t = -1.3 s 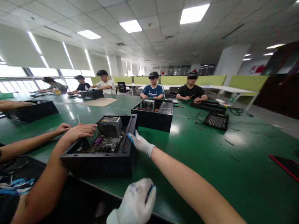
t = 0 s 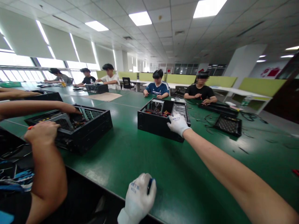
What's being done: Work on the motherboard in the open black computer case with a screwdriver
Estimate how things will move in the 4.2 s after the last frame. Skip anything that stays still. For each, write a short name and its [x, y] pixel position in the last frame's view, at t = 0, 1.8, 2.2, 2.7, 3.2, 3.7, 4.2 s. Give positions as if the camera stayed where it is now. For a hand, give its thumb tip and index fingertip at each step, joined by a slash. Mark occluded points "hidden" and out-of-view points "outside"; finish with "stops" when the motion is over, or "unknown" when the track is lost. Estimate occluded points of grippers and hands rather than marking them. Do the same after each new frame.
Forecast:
black computer case with blue motherboard: [163, 118] [215, 202] [218, 207] [213, 203] [212, 202] [212, 202] [209, 201]
black CPU fan with silver heatsink: hidden [182, 166] [172, 161] [183, 161] [196, 154] [194, 147] [193, 146]
left hand: [152, 181]/[152, 181] outside outside outside outside outside outside
right hand: [167, 122]/[170, 118] outside/[253, 214] [177, 171]/[170, 151] [184, 170]/[183, 153] [196, 163]/[195, 149] [189, 151]/[190, 142] [195, 171]/[193, 164]

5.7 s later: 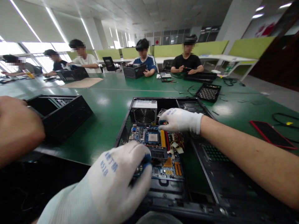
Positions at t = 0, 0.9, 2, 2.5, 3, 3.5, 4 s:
left hand: [147, 163]/[148, 161] [153, 141]/[157, 134] unknown
right hand: [159, 128]/[163, 126] [159, 118]/[162, 117] [158, 120]/[162, 120] [158, 121]/[162, 121] [159, 121]/[163, 122] [184, 116]/[183, 107] [213, 128]/[207, 121]

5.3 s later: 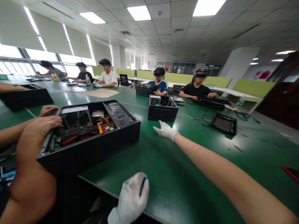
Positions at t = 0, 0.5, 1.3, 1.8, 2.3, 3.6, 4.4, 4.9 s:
black computer case with green motherboard: [162, 108] [162, 107] [165, 116] [179, 141] [202, 172] [213, 191] stops
CPU cooler with turquoise fan: hidden hidden [162, 112] [162, 112] [162, 112] [173, 156] [193, 150] [190, 144]
left hand: [146, 180]/[147, 180] [145, 179]/[146, 180] [145, 180]/[145, 179] [148, 180]/[147, 179] [202, 194]/[195, 195] [211, 222]/outside [212, 222]/[206, 223] [211, 221]/[207, 223]
right hand: [154, 126]/[160, 120] [163, 115]/[167, 106] [166, 120]/[170, 116] [183, 156]/[188, 151] outside/[222, 216] [183, 176]/[182, 173] [197, 156]/[202, 158] [192, 147]/[195, 146]

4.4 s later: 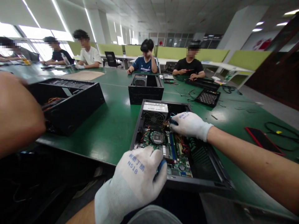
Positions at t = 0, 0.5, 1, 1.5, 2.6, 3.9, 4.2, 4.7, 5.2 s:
black computer case with green motherboard: [174, 144] [174, 144] [174, 144] [175, 145] [168, 153] stops
CPU cooler with turquoise fan: [175, 122] [174, 118] [173, 121] [173, 121] [169, 122] [167, 121] [167, 121] [167, 122] [172, 122]
left hand: [163, 162]/[159, 164] [163, 162]/[160, 164] [162, 163]/[159, 166] [163, 162]/[159, 163] [166, 133]/[165, 133] [161, 137]/[160, 132] [158, 138]/[162, 132] [159, 143]/[161, 132] [164, 143]/[163, 130]
right hand: [170, 124]/[176, 126] [169, 118]/[172, 117] [170, 125]/[172, 122] [172, 125]/[177, 122] [174, 123]/[175, 120] [175, 122]/[176, 119] [175, 122]/[175, 119] [174, 123]/[175, 119] [178, 118]/[179, 117]

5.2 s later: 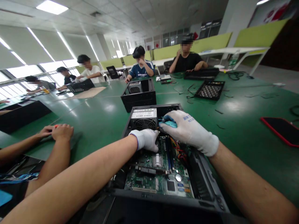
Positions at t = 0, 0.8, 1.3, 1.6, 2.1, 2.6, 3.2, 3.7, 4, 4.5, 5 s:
black computer case with green motherboard: [161, 162] [136, 156] [90, 143] [75, 138] [52, 131] stops
black computer case with dark motherboard: [139, 95] [139, 95] [139, 95] [139, 95] [138, 97] [141, 103] [140, 126] [148, 148] [146, 155] [150, 159] [149, 160]
CPU cooler with turquoise fan: [169, 125] [12, 122] [12, 122] [12, 122] [12, 122] [12, 122] [12, 122] [12, 122] [12, 122] hidden hidden
dark CPU fan with red center: hidden hidden hidden hidden hidden hidden [109, 148] [109, 148] [109, 148] [109, 148] [126, 145]
left hand: [157, 150]/[158, 136] [129, 161]/[132, 158] [112, 180]/[119, 173] [117, 163]/[124, 157] [119, 157]/[122, 157] [122, 156]/[123, 158] [115, 156]/[114, 160] [134, 171]/[131, 173] [136, 191]/[129, 196] [132, 192]/[126, 198] [132, 189]/[122, 198]
right hand: [162, 124]/[165, 121] [171, 138]/[170, 122] [115, 123]/[119, 116] unknown

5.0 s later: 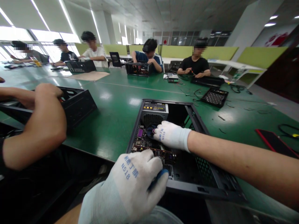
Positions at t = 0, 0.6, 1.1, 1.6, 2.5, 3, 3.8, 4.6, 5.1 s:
black computer case with dark motherboard: [178, 148] [176, 147] [177, 148] [177, 150] [176, 149] [174, 148] [177, 149] [169, 153] [169, 153]
dark CPU fan with red center: [153, 132] [166, 134] [170, 130] [177, 126] [173, 124] [173, 124] [175, 124] [179, 122] [179, 123]
green RAM stick: hidden [159, 143] [159, 143] [159, 143] [155, 138] [164, 141] [169, 143] stops
left hand: [164, 171]/[155, 178] [165, 172]/[155, 179] [164, 171]/[155, 176] [162, 171]/[155, 176] [163, 172]/[156, 178] [164, 173]/[156, 177] [164, 170]/[157, 175] [154, 141]/[159, 135] [155, 139]/[157, 135]
right hand: [160, 139]/[159, 140] [176, 143]/[173, 141] [178, 137]/[175, 136] [180, 130]/[179, 130] [167, 149]/[158, 146] [173, 148]/[172, 147] [170, 126]/[169, 127] [178, 121]/[173, 122] [178, 122]/[174, 123]

